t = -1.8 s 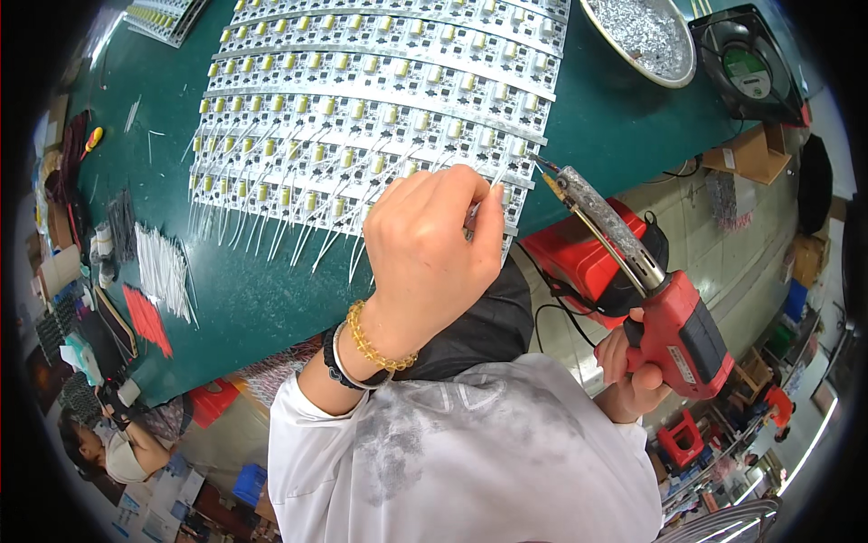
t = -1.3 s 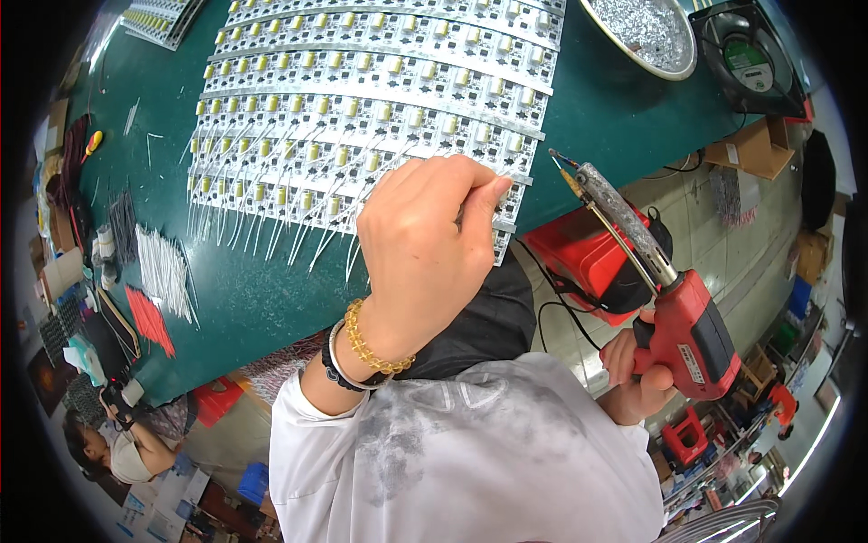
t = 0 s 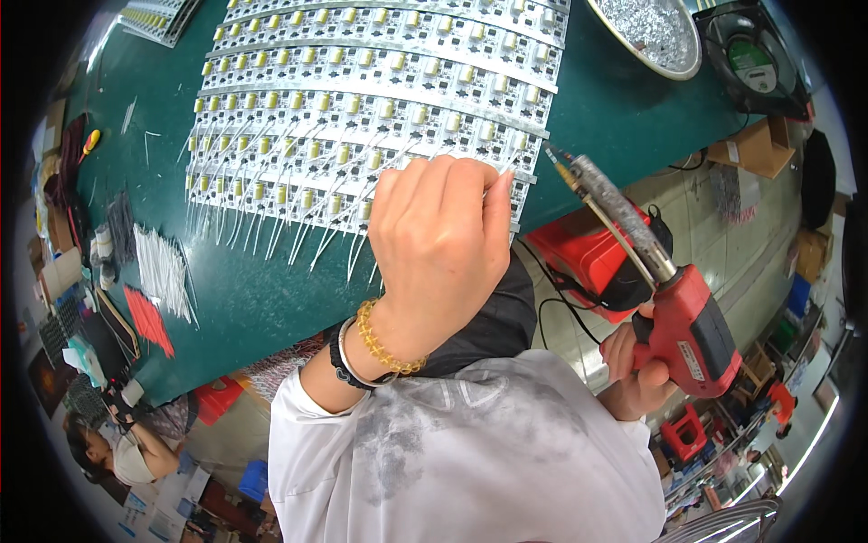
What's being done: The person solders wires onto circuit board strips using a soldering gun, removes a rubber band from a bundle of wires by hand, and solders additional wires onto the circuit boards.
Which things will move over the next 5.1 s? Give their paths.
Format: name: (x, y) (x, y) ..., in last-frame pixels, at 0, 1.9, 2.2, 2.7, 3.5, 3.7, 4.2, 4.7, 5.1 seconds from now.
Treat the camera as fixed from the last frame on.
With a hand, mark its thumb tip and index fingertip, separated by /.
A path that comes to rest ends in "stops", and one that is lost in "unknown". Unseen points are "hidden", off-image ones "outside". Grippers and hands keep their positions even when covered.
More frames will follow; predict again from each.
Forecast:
red soldering gun: hidden (691, 204) hidden outside (360, 0) (363, 3) outside (409, 14) (425, 42)
short white wire: hidden (182, 121) (208, 89) (217, 98) (211, 102) (207, 104) (210, 99) stops
left hand: (494, 178)/(487, 193) (180, 138)/(184, 145) (206, 101)/(207, 111) (216, 107)/(215, 122) (214, 114)/(209, 130) (207, 112)/(204, 124) (209, 106)/(206, 118) stops

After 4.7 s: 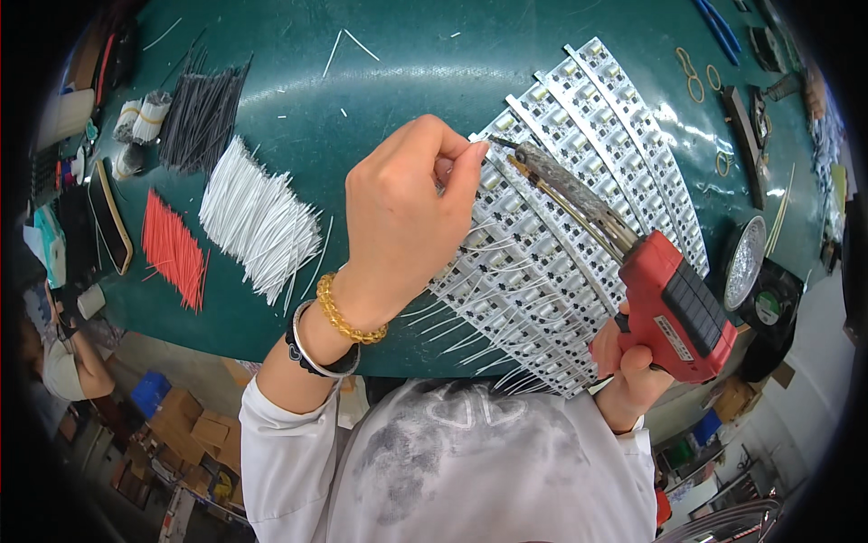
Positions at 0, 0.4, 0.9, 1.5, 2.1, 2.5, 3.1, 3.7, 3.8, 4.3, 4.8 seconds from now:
red soldering gun: (669, 292) (653, 297) (676, 299) (675, 303) (680, 311) (678, 309) (695, 339) (678, 318) (672, 315) (667, 314) (679, 317)
short white wire: (332, 54) (332, 54) (332, 54) (332, 54) (332, 54) (332, 54) (303, 28) (475, 180) stops
left hand: (477, 147)/(458, 155) (477, 145)/(458, 152) (472, 145)/(459, 149) (477, 165)/(467, 159) (479, 165)/(466, 158) (479, 163)/(465, 155) (299, 42)/(285, 43) (480, 174)/(469, 169) (479, 175)/(469, 171) (476, 176)/(470, 170) (472, 172)/(466, 169)
right hand: (616, 359)/(628, 292) (600, 348)/(619, 296) (647, 364)/(631, 289) (656, 366)/(637, 308) (640, 372)/(638, 305) (646, 374)/(636, 299) (662, 393)/(661, 320) (651, 383)/(638, 305) (645, 379)/(632, 304) (627, 373)/(625, 327) (646, 380)/(641, 305)

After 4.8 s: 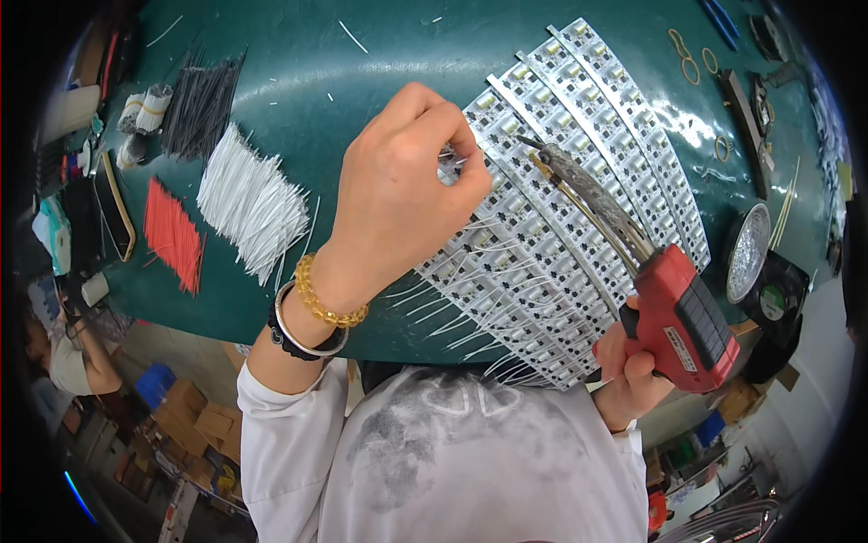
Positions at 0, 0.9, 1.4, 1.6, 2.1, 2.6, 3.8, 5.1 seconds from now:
red soldering gun: (678, 304) (695, 338) (682, 313) (677, 306) (670, 304) (667, 303) (694, 345) (687, 351)
small bunch of short white wires: outside outside hidden hidden hidden hidden outside (498, 184)
short white wire: (353, 37) (416, 75) (475, 171) (476, 170) (477, 166) (477, 166) hidden hidden
left hand: (460, 154)/(452, 150) (405, 87)/(399, 84) (485, 170)/(480, 167) (482, 165)/(475, 158) (486, 160)/(477, 154) (487, 163)/(477, 158) outside (484, 181)/(468, 173)
right hand: (642, 368)/(639, 293) (660, 386)/(658, 313) (656, 378)/(642, 302) (653, 372)/(638, 306) (639, 360)/(623, 316) (633, 360)/(623, 312) (662, 393)/(664, 323) (648, 406)/(650, 327)

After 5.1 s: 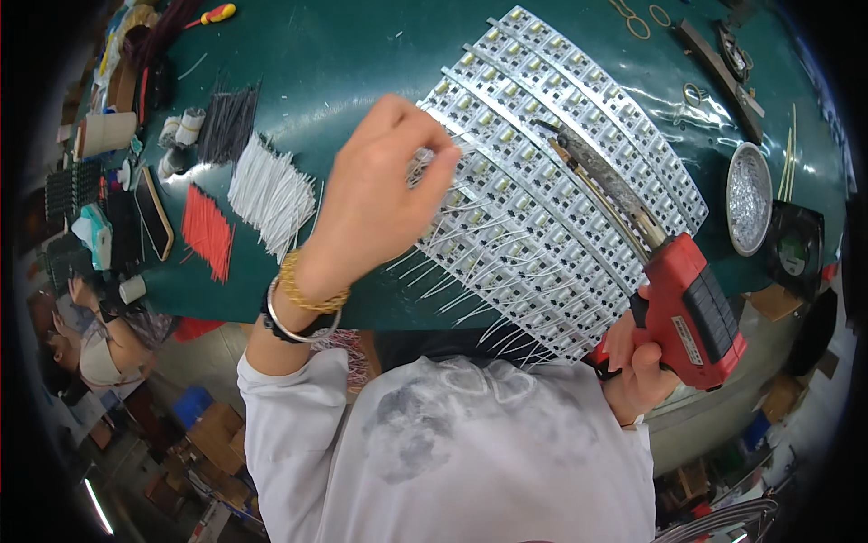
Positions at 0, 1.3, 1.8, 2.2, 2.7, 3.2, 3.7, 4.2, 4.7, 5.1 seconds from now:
red soldering gun: (686, 296) (664, 270) (668, 267) (674, 272) (710, 318) (690, 303) (675, 291) (670, 292) (669, 290) (684, 304)
small bunch of short white wires: (458, 149) (463, 174) (462, 178) (463, 177) (454, 169) (493, 147) stops
left hand: (448, 149)/(435, 145) (458, 169)/(449, 169) (456, 168)/(448, 168) (457, 167)/(452, 168) (437, 164)/(431, 167) (480, 155)/(466, 160) (487, 152)/(472, 158) (489, 152)/(475, 159) (490, 152)/(475, 159) (486, 155)/(468, 163)
right hand: (647, 356)/(648, 282) (622, 332)/(626, 283) (631, 331)/(628, 285) (631, 334)/(635, 280) (656, 371)/(662, 290) (641, 404)/(633, 313) (629, 367)/(622, 324) (627, 364)/(629, 287) (631, 379)/(629, 295) (641, 383)/(641, 303)

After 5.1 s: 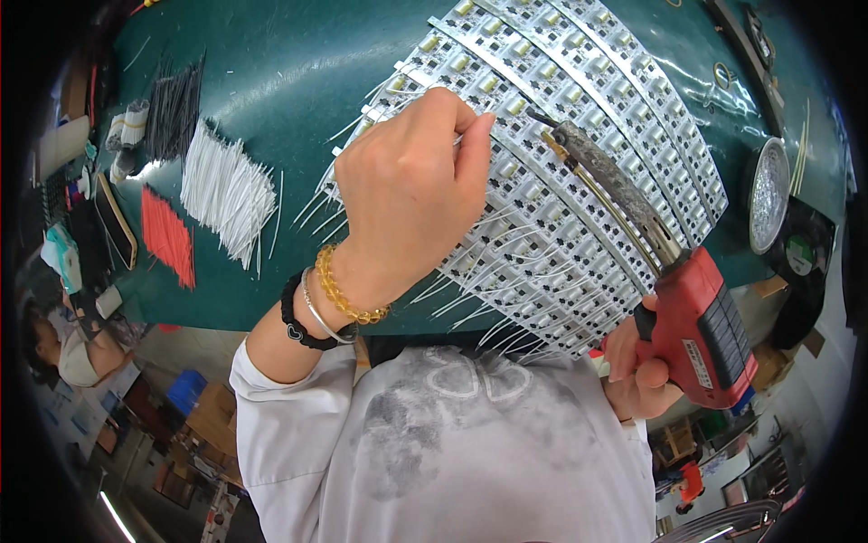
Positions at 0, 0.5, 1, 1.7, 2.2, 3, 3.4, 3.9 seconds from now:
red soldering gun: (701, 312) (705, 327) (682, 309) (668, 315) (683, 309) (676, 322) (684, 327) (684, 327)
small bunch of short white wires: (491, 117) (512, 130) (491, 126) (451, 145) (450, 146) (479, 168) (478, 170) hidden
left hand: (480, 128)/(458, 139) (488, 137)/(471, 141) (481, 133)/(462, 136) (483, 134)/(461, 135) (483, 134)/(461, 135) (490, 156)/(478, 155) (491, 154)/(481, 154) unknown
right hand: (652, 398)/(653, 301) (663, 391)/(660, 304) (658, 394)/(650, 289) (602, 371)/(614, 357) (621, 374)/(623, 319) (634, 383)/(634, 310) (636, 401)/(645, 318) (640, 388)/(638, 301)

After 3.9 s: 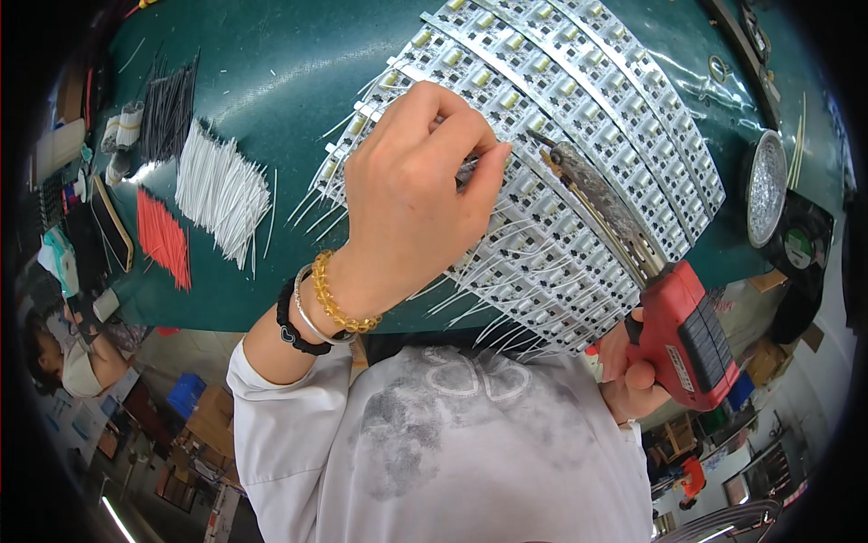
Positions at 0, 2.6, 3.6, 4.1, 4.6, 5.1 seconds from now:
red soldering gun: (684, 322) (679, 326) (697, 307) (699, 318) (702, 330) (695, 300)
rubber-banded bundle of short white wires: (129, 125) (129, 125) (129, 125) (134, 120) (87, 127) (573, 314)
right hand: (641, 384)/(637, 296) (637, 387)/(631, 307) (669, 350)/(670, 283) (666, 358)/(670, 291) (665, 370)/(672, 296) (615, 297)/(644, 280)

